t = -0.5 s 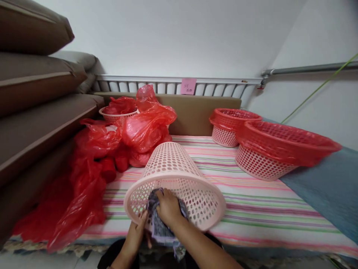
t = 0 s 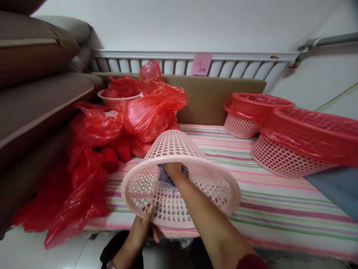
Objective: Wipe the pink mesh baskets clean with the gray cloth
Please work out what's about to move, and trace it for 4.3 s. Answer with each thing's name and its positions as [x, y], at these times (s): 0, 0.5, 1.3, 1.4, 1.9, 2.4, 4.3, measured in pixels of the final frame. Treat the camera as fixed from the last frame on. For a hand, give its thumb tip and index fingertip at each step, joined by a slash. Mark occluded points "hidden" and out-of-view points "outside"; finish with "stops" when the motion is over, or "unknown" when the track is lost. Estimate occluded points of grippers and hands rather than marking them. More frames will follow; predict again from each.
gray cloth: [171, 175] [173, 229] [169, 179] [170, 182] [166, 228] [171, 181] [169, 183]
left hand: [155, 203]/[160, 205] [146, 203]/[149, 202] [149, 207]/[150, 204] [150, 207]/[150, 204] [154, 210]/[156, 206] [158, 207]/[158, 205] [149, 207]/[151, 204]
right hand: [166, 159]/[166, 150] [168, 221]/[162, 211] [159, 158]/[159, 152] [161, 167]/[160, 161] [168, 225]/[163, 206] [164, 157]/[163, 149] [162, 174]/[160, 168]

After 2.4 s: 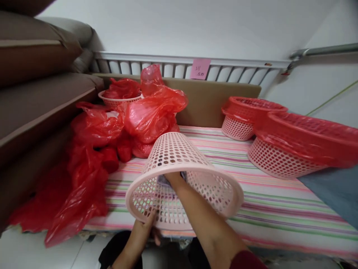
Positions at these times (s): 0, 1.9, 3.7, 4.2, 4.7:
pink mesh basket: [181, 179] [176, 178] [170, 176] [177, 181] [178, 179]
gray cloth: [170, 182] [169, 183] [169, 226] [171, 212] hidden
left hand: [158, 206]/[158, 205] [149, 206]/[150, 204] [147, 208]/[146, 202] [151, 210]/[150, 203] [152, 208]/[152, 203]
right hand: [164, 158]/[163, 150] [162, 175]/[160, 169] [164, 217]/[161, 207] [167, 201]/[163, 192] unknown

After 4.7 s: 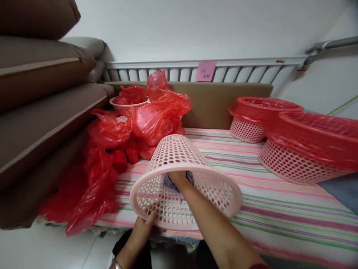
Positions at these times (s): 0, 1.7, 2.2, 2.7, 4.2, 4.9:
pink mesh basket: [183, 181] [180, 184] [181, 185] [180, 179] [175, 179] hidden
gray cloth: hidden [178, 221] [173, 200] [173, 183] [172, 181] [171, 213]
left hand: [159, 207]/[158, 203] [156, 211]/[157, 211] [157, 210]/[157, 211] [161, 208]/[160, 210] [155, 209]/[154, 203] unknown

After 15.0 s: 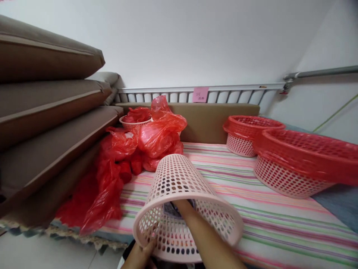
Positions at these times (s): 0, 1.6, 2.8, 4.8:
gray cloth: hidden [171, 217] [170, 201] [177, 248]
left hand: [158, 233]/[156, 222] [160, 239]/[161, 225] [164, 246]/[167, 235] [170, 254]/[166, 227]

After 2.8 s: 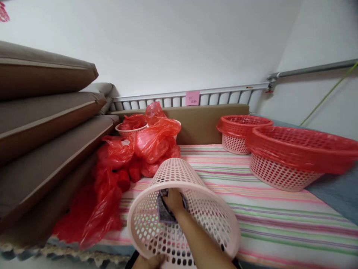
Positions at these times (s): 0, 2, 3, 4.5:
pink mesh basket: [182, 211] [184, 210] [181, 212] [190, 207]
gray cloth: [170, 206] [180, 255] hidden [184, 211]
left hand: [165, 252]/[168, 242] [171, 260]/[167, 233] [160, 251]/[155, 235] [170, 238]/[171, 229]
right hand: [166, 196]/[166, 184] [174, 248]/[166, 235] unknown

